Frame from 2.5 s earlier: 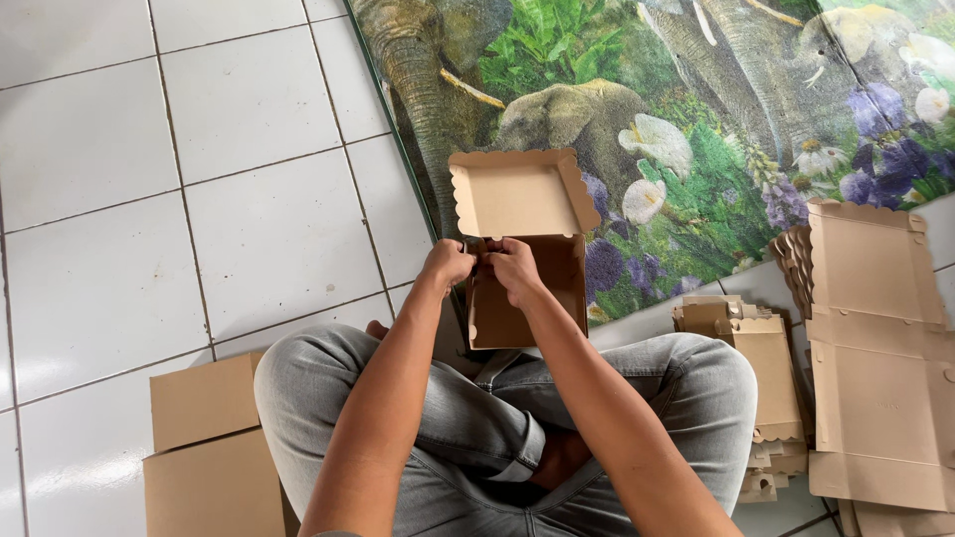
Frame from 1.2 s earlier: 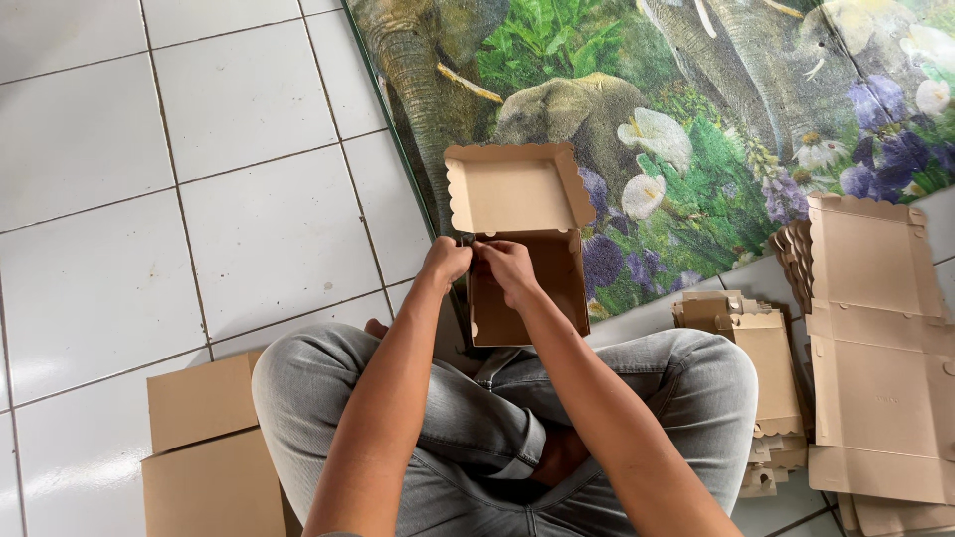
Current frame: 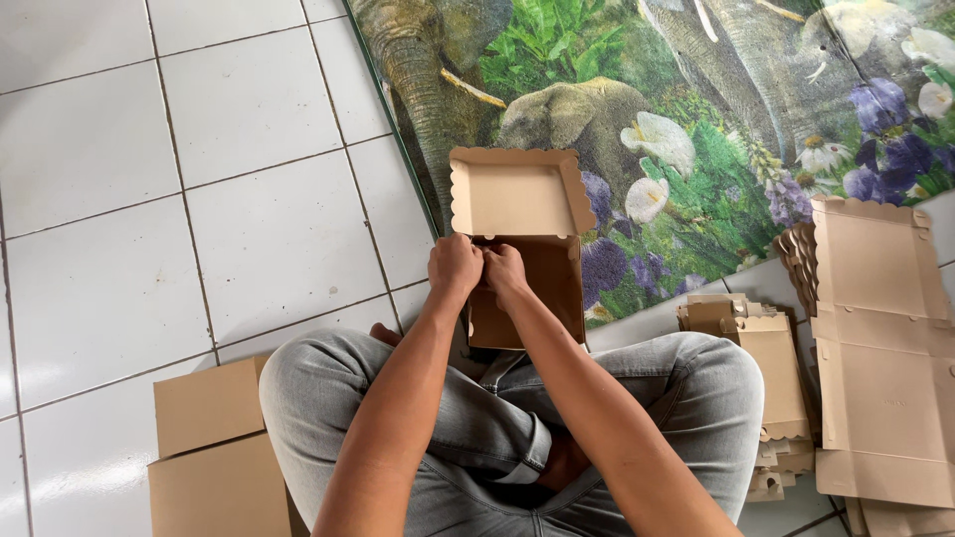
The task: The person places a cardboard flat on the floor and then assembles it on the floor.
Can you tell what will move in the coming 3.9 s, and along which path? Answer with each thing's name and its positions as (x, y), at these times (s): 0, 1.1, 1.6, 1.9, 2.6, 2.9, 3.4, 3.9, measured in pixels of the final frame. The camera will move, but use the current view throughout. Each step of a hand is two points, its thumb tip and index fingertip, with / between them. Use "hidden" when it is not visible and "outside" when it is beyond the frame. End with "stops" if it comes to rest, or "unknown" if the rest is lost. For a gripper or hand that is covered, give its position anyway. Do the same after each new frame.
brown cardboard box with scalloped lid: (522, 246) (522, 246) (525, 245) (531, 235) (526, 264) (523, 265) (526, 262) (519, 253)
left hand: (470, 246)/(466, 256) (466, 251)/(461, 253) (494, 218)/(452, 220) (464, 226)/(461, 202) (463, 211)/(463, 205) (469, 231)/(452, 209) (472, 213)/(471, 206) (596, 325)/(582, 323)
right hand: (484, 247)/(480, 255) (471, 277)/(466, 257) (605, 221)/(612, 221) (588, 230)/(599, 212) (610, 245)/(593, 230) (592, 273)/(597, 256) (574, 289)/(600, 264) (579, 275)/(599, 264)

